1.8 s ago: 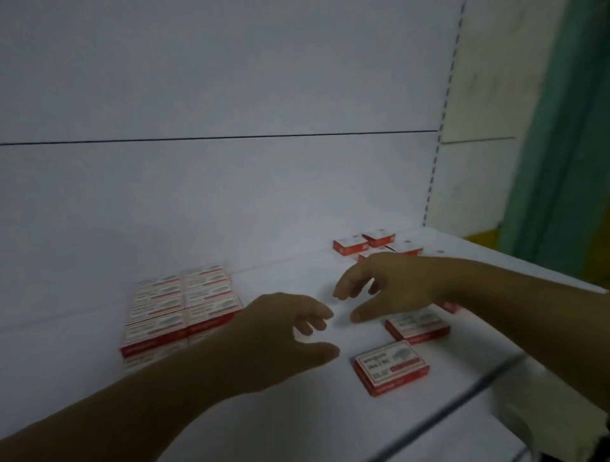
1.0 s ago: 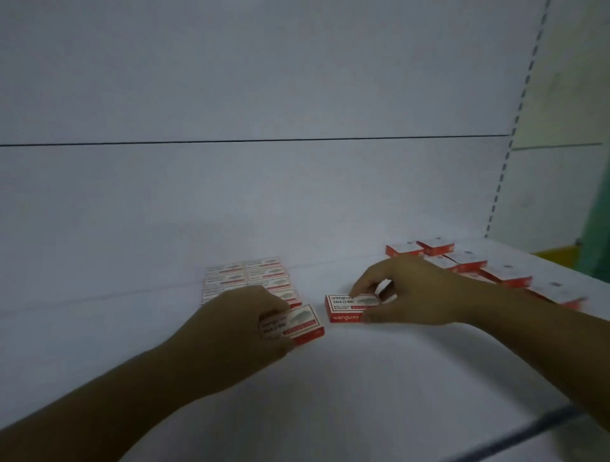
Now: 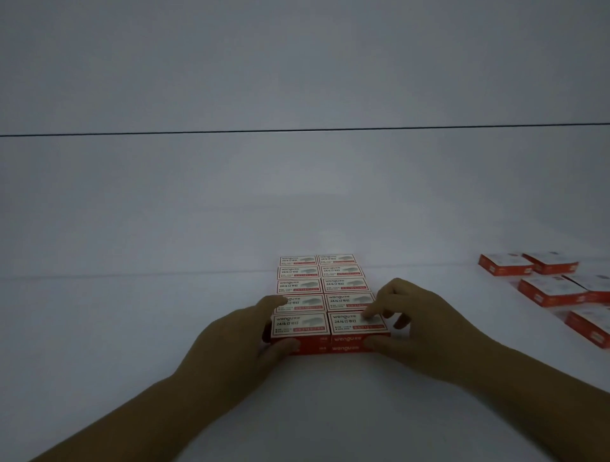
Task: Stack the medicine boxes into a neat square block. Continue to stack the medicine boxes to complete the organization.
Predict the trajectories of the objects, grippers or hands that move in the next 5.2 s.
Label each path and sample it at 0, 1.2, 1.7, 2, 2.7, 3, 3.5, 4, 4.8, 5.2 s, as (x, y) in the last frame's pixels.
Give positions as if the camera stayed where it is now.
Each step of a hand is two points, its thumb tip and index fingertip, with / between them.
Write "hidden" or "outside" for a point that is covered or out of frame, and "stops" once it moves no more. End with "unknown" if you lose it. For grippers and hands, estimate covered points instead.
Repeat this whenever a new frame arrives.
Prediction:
small white and red medicine box: (505, 264) (505, 264) (505, 264) (505, 264) (505, 264) (508, 263) (457, 265) (453, 264) (465, 260) (465, 260)
small white and red medicine box: (551, 262) (551, 262) (551, 262) (551, 262) (551, 262) (549, 262) (489, 264) (488, 264) (490, 260) (490, 260)
small white and red medicine box: (551, 290) (551, 290) (551, 290) (551, 290) (551, 290) (551, 290) (551, 290) (551, 290) (544, 289) (467, 288)
small white and red medicine box: (591, 287) (591, 287) (591, 287) (591, 287) (591, 287) (591, 287) (591, 287) (591, 287) (582, 287) (511, 283)
left hand: (299, 336)/(292, 290) (314, 338)/(288, 282) (319, 340)/(294, 284) (309, 306)/(302, 273) (507, 274)/(501, 262) (499, 271)/(487, 256) (451, 265)/(442, 265) (449, 265)/(437, 259) (548, 295)/(533, 273) (478, 294)/(461, 271)
right hand: (361, 344)/(354, 317) (352, 346)/(359, 313) (349, 357)/(351, 300) (362, 314)/(358, 285) (589, 250)/(596, 258) (550, 262)/(554, 253) (493, 269)/(497, 259) (488, 266)/(489, 252) (595, 293)/(571, 274) (519, 285)/(501, 267)

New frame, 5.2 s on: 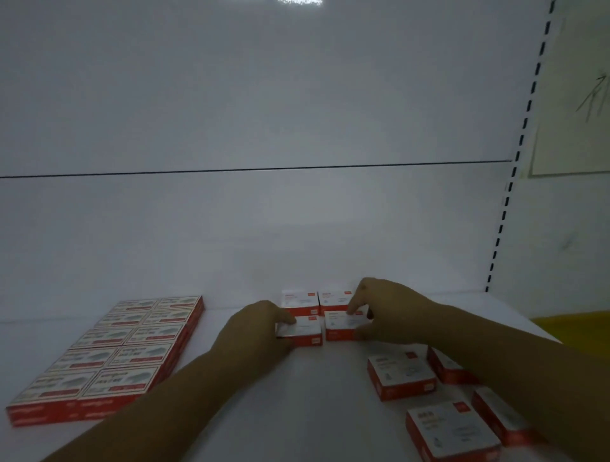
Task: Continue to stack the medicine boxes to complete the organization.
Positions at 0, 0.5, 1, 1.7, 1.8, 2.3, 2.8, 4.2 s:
small white and red medicine box: (299, 331) (303, 320) stops
small white and red medicine box: (401, 374) (401, 374) (401, 374) (397, 369) (366, 363) (302, 342) (305, 340) (307, 335)
small white and red medicine box: (450, 366) (450, 366) (450, 366) (451, 359) (423, 358) (348, 340) (350, 338) (345, 333)
small white and red medicine box: (452, 432) (452, 432) (452, 432) (452, 432) (452, 432) (452, 432) (452, 432) (311, 379)
small white and red medicine box: (505, 416) (505, 416) (505, 416) (505, 416) (505, 416) (505, 416) (505, 416) (361, 371)
left hand: (300, 338)/(296, 313) (304, 320)/(299, 296) (301, 322)/(293, 289) (395, 381)/(397, 346) (359, 369)/(362, 337) (297, 347)/(294, 320) (301, 341)/(294, 316) (322, 396)/(322, 355)
right hand: (346, 327)/(340, 306) (343, 322)/(339, 303) (345, 321)/(341, 301) (460, 369)/(443, 347) (432, 363)/(418, 342) (348, 342)/(342, 319) (350, 343)/(346, 323) (367, 388)/(359, 350)

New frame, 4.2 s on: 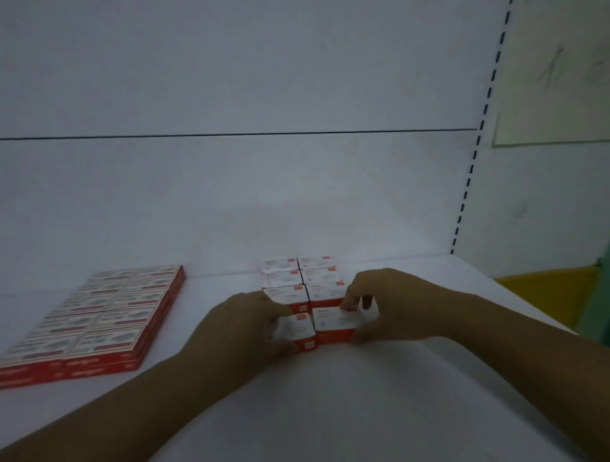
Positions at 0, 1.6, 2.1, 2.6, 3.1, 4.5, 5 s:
small white and red medicine box: (293, 332) (287, 320) stops
small white and red medicine box: (338, 323) (334, 313) stops
left hand: (303, 343)/(302, 309) (301, 301)/(262, 262) (269, 259)/(261, 260) (290, 262)/(269, 254) (312, 326)/(292, 260) (306, 335)/(291, 265) (316, 311)/(282, 268)
right hand: (344, 335)/(336, 304) (327, 317)/(331, 265) (321, 270)/(316, 269) (303, 271)/(315, 259) (315, 317)/(323, 277) (322, 333)/(335, 255) (306, 312)/(322, 263)

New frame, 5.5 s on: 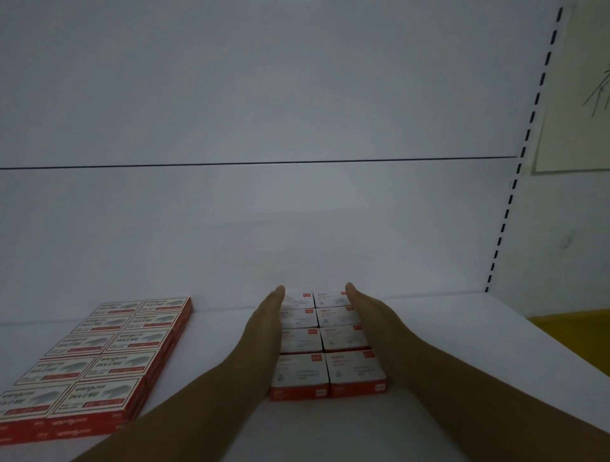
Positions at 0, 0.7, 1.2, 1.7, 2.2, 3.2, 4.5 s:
left hand: (283, 285)/(299, 294) (283, 289)/(302, 299) (286, 289)/(285, 278) (313, 413)/(300, 303) (305, 398)/(302, 305) (310, 389)/(290, 294) (274, 326)/(281, 310)
right hand: (342, 284)/(330, 308) (344, 288)/(332, 308) (353, 280)/(336, 305) (364, 410)/(356, 300) (347, 379)/(380, 367) (334, 328)/(353, 342) (352, 316)/(345, 321)

